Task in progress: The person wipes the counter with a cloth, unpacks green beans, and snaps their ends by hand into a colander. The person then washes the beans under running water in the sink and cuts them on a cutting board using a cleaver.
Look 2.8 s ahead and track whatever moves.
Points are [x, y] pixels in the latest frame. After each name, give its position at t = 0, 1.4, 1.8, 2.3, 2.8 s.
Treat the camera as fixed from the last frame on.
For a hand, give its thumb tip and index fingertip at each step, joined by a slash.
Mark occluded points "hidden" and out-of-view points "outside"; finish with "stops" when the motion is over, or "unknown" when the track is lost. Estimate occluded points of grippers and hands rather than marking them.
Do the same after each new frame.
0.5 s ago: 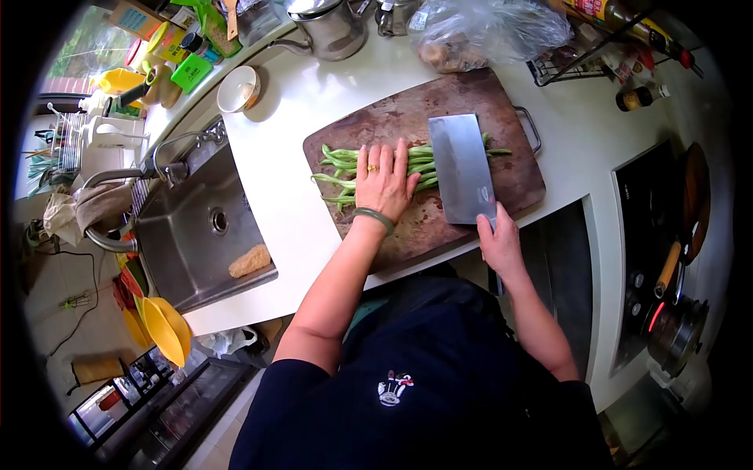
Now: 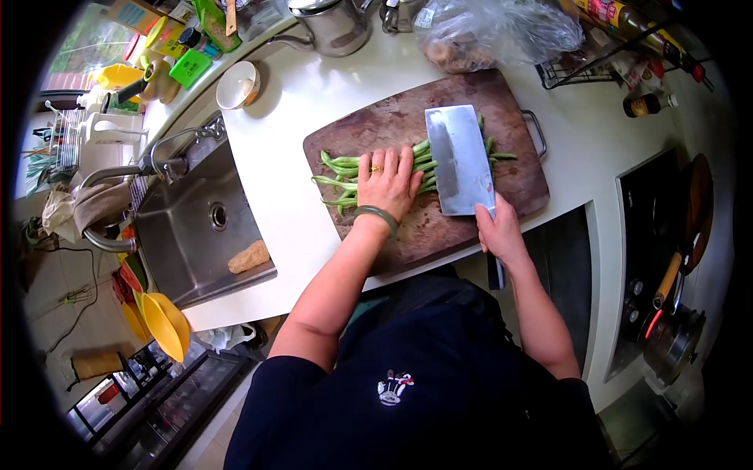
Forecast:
steel cleaver: [460, 162] [486, 138] [465, 173] [455, 160] [427, 140]
left hand: [417, 172]/[408, 148] [432, 171]/[423, 143] [423, 176]/[409, 143] stops
right hand: [478, 206]/[477, 204] [504, 190]/[509, 182] [484, 221]/[490, 215] [476, 205]/[476, 194] [448, 183]/[456, 177]

